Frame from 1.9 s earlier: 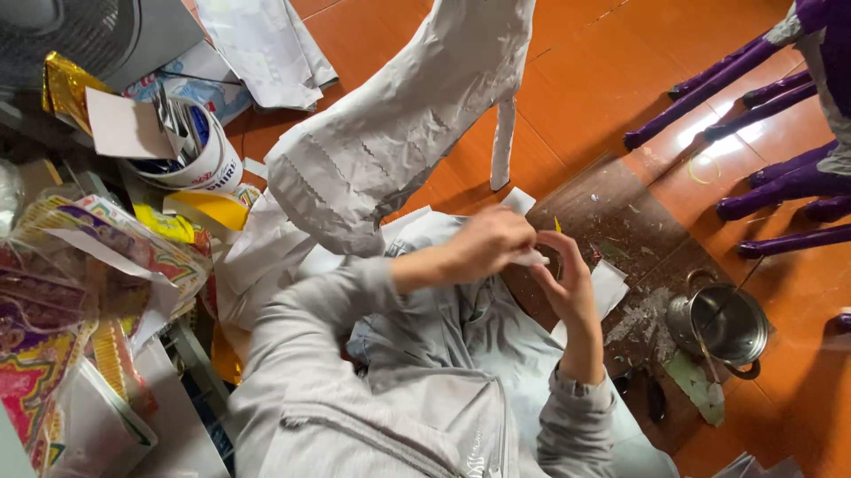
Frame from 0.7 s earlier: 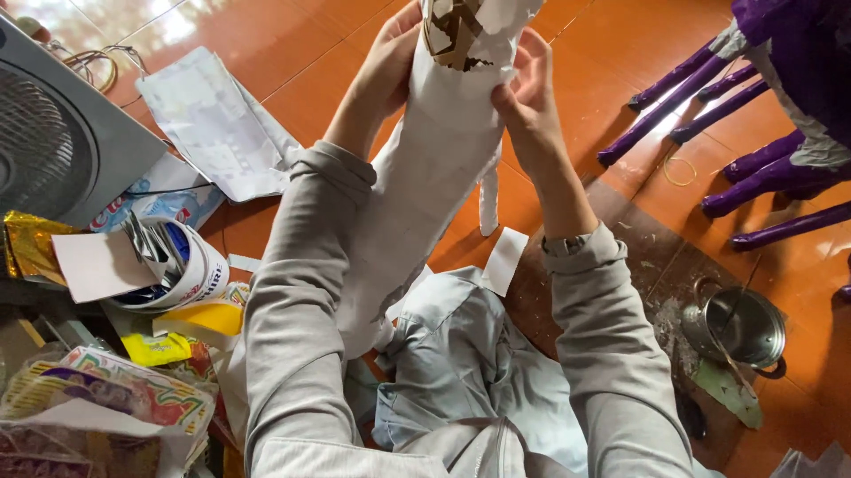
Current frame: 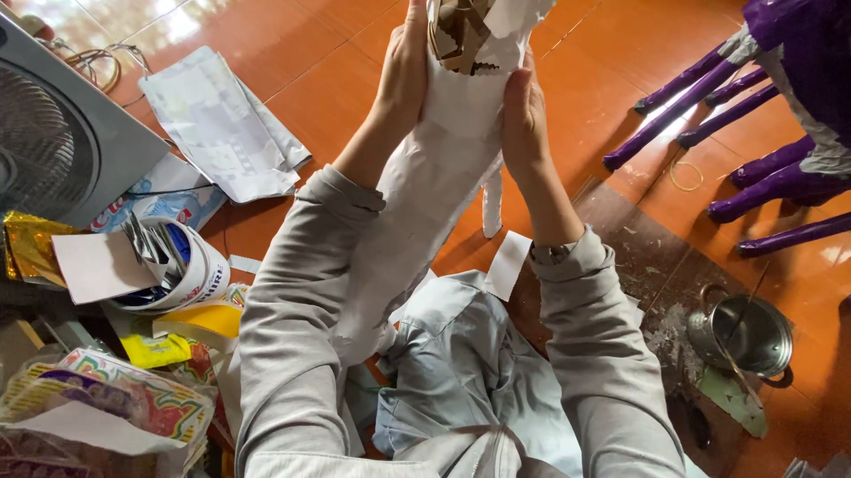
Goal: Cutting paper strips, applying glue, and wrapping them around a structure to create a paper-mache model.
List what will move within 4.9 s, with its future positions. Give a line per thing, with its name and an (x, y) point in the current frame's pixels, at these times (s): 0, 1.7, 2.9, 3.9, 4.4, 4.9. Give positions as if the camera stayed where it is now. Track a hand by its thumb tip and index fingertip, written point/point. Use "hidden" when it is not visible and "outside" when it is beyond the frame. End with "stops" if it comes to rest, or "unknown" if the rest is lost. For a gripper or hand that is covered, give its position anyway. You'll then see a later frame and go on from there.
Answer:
glue brush with thin wooden handle: (737, 369) (737, 369) (768, 334) (629, 281) (626, 274) (649, 282)
white paper strip: hidden (637, 334) (542, 258) (571, 294) (565, 298) (564, 300)
left hand: (412, 0)/(461, 19) (589, 254)/(593, 234) (526, 268)/(522, 268) (560, 299)/(549, 294) (555, 309)/(554, 308) (550, 311)/(557, 317)
right hand: (527, 70)/(507, 29) (613, 366)/(615, 358) (745, 384)/(738, 370) (601, 343)/(600, 319) (592, 340)/(588, 313) (597, 349)/(600, 324)

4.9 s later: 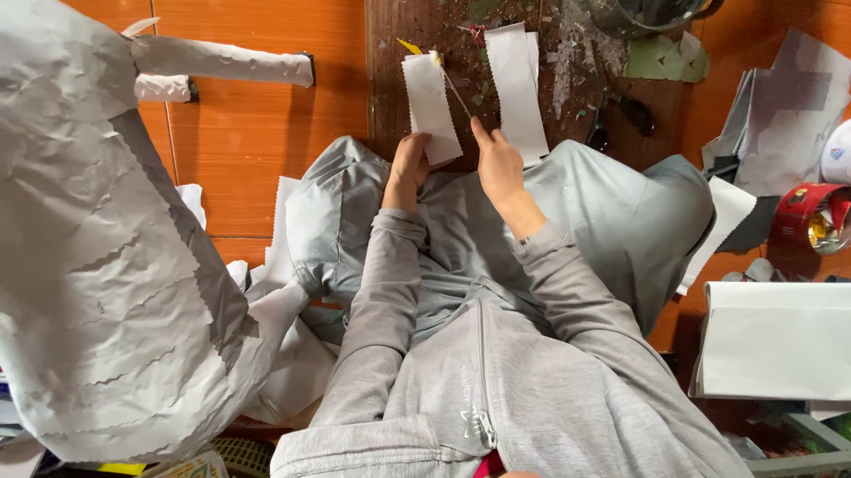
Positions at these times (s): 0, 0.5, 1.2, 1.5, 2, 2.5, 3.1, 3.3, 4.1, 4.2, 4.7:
glue brush with thin wooden handle: (455, 90) (462, 114) (474, 147) (481, 155) (546, 133) (636, 102) stops
white paper strip: (432, 109) (433, 108) (437, 102) (438, 110) (430, 127) (433, 148) (414, 172) (369, 217) outside outside outside
left hand: (428, 133)/(439, 131) (425, 133)/(434, 132) (428, 124)/(435, 126) (429, 135)/(435, 134) (425, 140)/(434, 146) (413, 150)/(429, 138) (391, 160)/(402, 156) (368, 220)/(332, 185) outside outside outside
right hand: (486, 146)/(473, 120) (502, 222)/(494, 203) (504, 194)/(498, 174) (509, 196)/(504, 176) (552, 76)/(556, 55) (645, 62)/(619, 56) (425, 186)/(416, 184) (390, 202)/(384, 203) outside outside outside

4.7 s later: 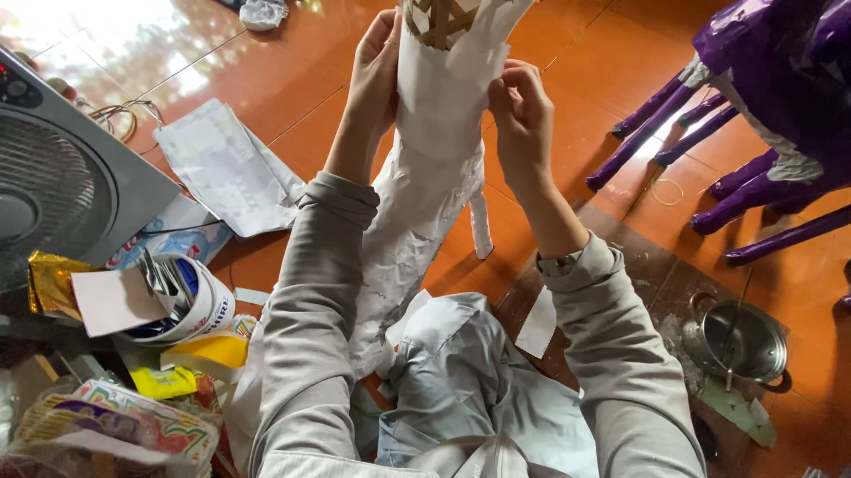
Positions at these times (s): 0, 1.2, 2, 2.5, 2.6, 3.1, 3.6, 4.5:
glue brush with thin wooden handle: (731, 364) (731, 364) (731, 364) (731, 364) (731, 364) (731, 364) (690, 345) (623, 315)
white paper strip: (443, 88) (469, 92) (445, 90) hidden hidden hidden hidden hidden
white paper strip: (539, 323) (539, 323) (539, 323) (539, 323) (539, 323) (539, 323) (607, 299) (600, 292)
left hand: (398, 19)/(416, 21) (421, 17)/(459, 61) (404, 45)/(441, 59) unknown
right hand: (492, 84)/(489, 87) (541, 66)/(496, 44) (493, 105)/(478, 76) (579, 285)/(574, 276) (587, 328)/(583, 320) (587, 390)/(582, 382) (758, 379)/(766, 375) (604, 373)/(604, 363)

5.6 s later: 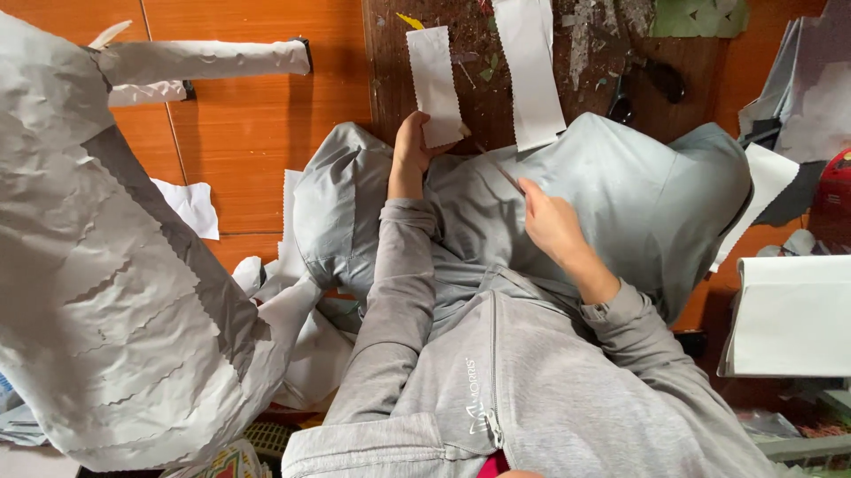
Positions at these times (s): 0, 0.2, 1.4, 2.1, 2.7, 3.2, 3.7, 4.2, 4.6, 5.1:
glue brush with thin wooden handle: (495, 162) (467, 84) hidden outside stops
white paper strip: (435, 86) (433, 86) (437, 81) outside outside outside outside outside outside outside
left hand: (426, 113)/(436, 112) (425, 111)/(434, 109) (437, 126)/(434, 125) outside outside outside unknown
right hand: (529, 198)/(523, 184) (502, 144)/(483, 108) outside (455, 58)/(466, 44) outside outside outside outside outside unknown

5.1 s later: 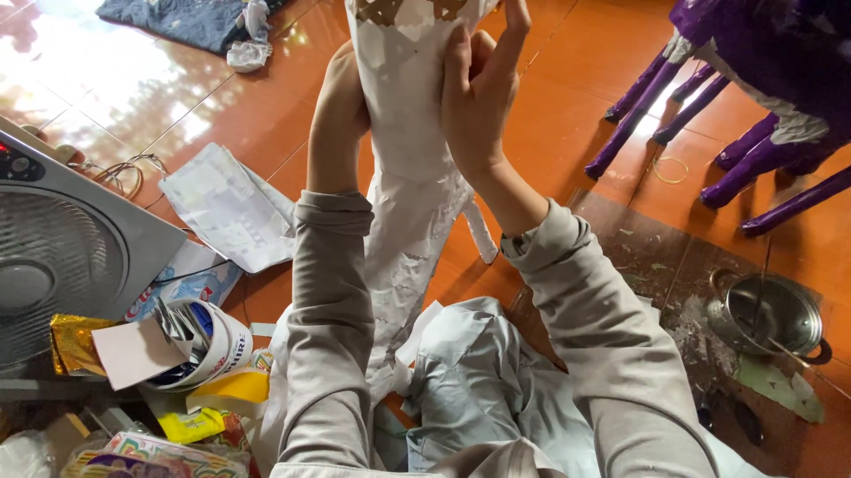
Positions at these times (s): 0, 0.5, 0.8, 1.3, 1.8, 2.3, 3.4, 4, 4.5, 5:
glue brush with thin wooden handle: (802, 361) (802, 361) (802, 361) (802, 361) (802, 361) (849, 223) (602, 358) (638, 297) (664, 260) (627, 261)
white paper strip: hidden (643, 302) (628, 302) (640, 299) (573, 302) (567, 305) (577, 312) (575, 311) (572, 311) (569, 316)
left hand: (376, 44)/(391, 44) (428, 138)/(440, 134) (498, 214)/(508, 208) (555, 324)/(565, 328) (551, 332)/(552, 322) (550, 336)/(551, 327) (553, 339)/(559, 345) (554, 337)/(561, 342) (551, 336)/(559, 341) (550, 344)/(557, 349)
right hand: (463, 30)/outside (546, 238)/(540, 225) (611, 342)/(621, 329) (605, 338)/(604, 329) (668, 339)/(667, 335) (754, 349)/(749, 344) (596, 434)/(593, 418) (616, 390)/(617, 355) (613, 345)/(609, 316) (589, 335)/(588, 311)

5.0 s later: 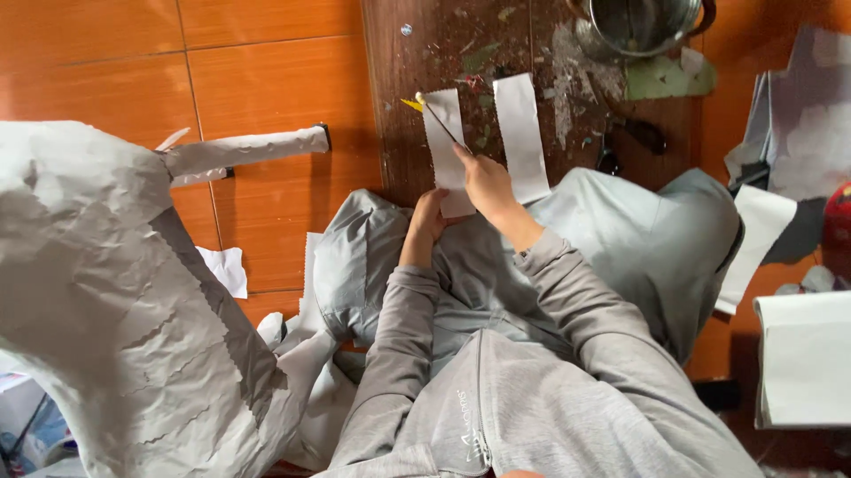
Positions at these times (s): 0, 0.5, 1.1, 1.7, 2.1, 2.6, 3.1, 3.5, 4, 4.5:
glue brush with thin wooden handle: (441, 125) (588, 114) (428, 370) stops
white paper strip: (448, 149) (435, 149) (429, 159) (344, 167) (73, 134) outside outside outside outside outside
left hand: (446, 187)/(456, 186) (431, 174)/(441, 175) (421, 155)/(433, 156) (330, 124)/(305, 63) outside outside outside outside outside outside
right hand: (473, 164)/(460, 140) (620, 57)/(596, 56) (578, 46)/(548, 35) (362, 135)/(359, 126) (224, 166)/(179, 121) outside outside outside outside outside

